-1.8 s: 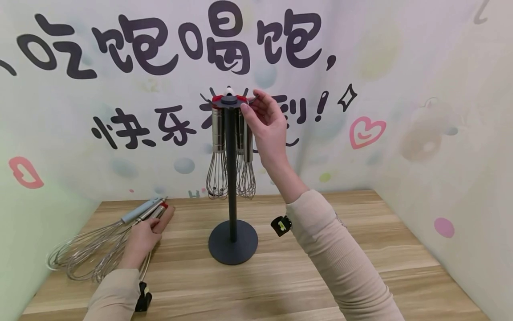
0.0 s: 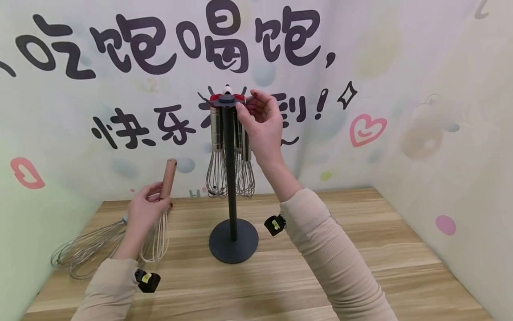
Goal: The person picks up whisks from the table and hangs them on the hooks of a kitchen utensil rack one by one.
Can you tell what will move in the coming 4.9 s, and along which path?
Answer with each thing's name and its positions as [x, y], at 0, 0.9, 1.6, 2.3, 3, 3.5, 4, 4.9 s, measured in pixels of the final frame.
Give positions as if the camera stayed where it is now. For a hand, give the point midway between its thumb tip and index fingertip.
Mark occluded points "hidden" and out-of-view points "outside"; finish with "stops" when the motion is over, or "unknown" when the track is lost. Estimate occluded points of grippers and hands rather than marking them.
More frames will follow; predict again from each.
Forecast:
wooden-handled whisk: [164, 202] [172, 168] [179, 154] [184, 145] [192, 143] [197, 144] stops
left hand: [165, 188] [172, 153] [179, 139] [185, 130] [194, 133] [198, 134] stops

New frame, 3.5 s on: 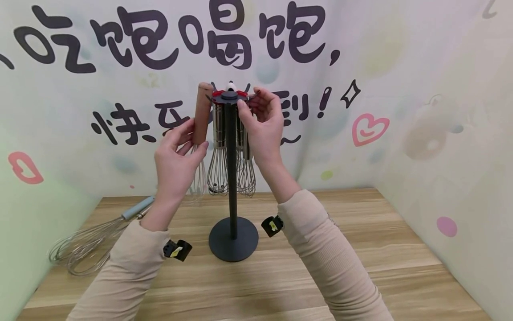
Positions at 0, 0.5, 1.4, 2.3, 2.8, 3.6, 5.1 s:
left hand: [200, 131] [201, 133] [200, 134] [176, 146] [163, 169] [157, 197] [155, 216]

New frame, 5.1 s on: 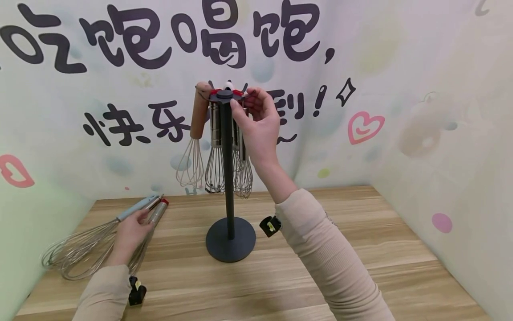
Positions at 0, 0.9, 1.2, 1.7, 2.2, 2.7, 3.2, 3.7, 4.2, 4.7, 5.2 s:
steel whisk with red cap: [148, 227] [148, 227] [148, 227] [149, 228] [147, 226] [145, 222] [147, 213] [143, 199] [146, 185] [146, 177] [152, 170]
left hand: [150, 217] [152, 222] [151, 222] [151, 223] [148, 222] [145, 215] [147, 204] [141, 185] [145, 171] [144, 163] [151, 157]

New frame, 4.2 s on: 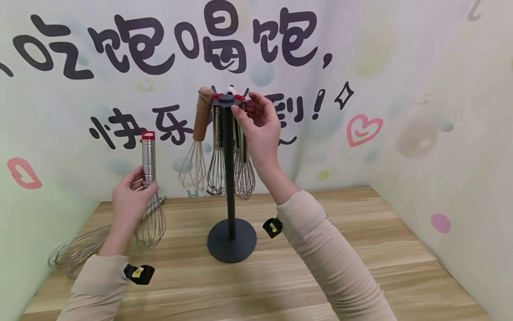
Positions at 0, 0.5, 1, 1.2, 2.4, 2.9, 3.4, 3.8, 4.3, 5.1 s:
steel whisk with red cap: [150, 185] [150, 178] [156, 171] [158, 168] [165, 160] [171, 157] [173, 150] [174, 147] [175, 146] [194, 153]
left hand: [148, 173] [148, 165] [155, 159] [156, 158] [172, 148] [179, 142] [180, 134] [180, 132] [185, 134] [198, 143]

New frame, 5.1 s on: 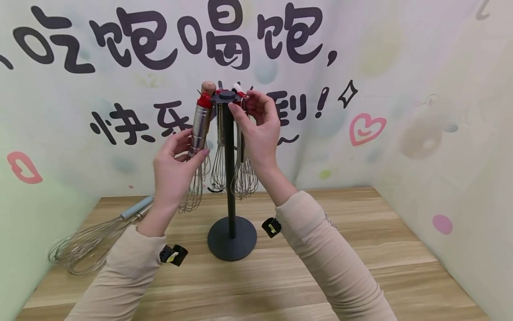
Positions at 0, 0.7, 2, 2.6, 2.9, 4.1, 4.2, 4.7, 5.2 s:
steel whisk with red cap: [196, 150] [208, 152] stops
left hand: [200, 140] [208, 151] [150, 166] [131, 194] [132, 204] [129, 216] [129, 217] [130, 220] [131, 224]

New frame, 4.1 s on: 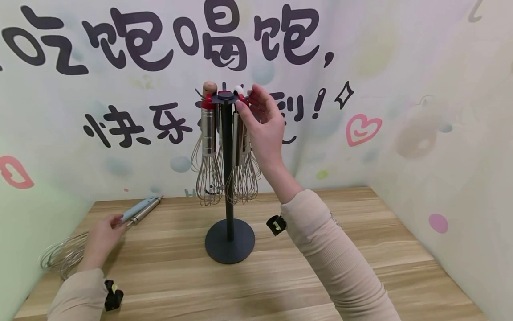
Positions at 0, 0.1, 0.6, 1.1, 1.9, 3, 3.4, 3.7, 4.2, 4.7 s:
all-steel whisk with hanging loop: [125, 226] [125, 226] [124, 227] [125, 229] [131, 231] [132, 226] [133, 219] [135, 213] [138, 200] [144, 189]
left hand: [124, 220] [124, 221] [126, 224] [127, 228] [136, 231] [141, 223] [145, 214] [146, 207] [143, 193] [149, 183]

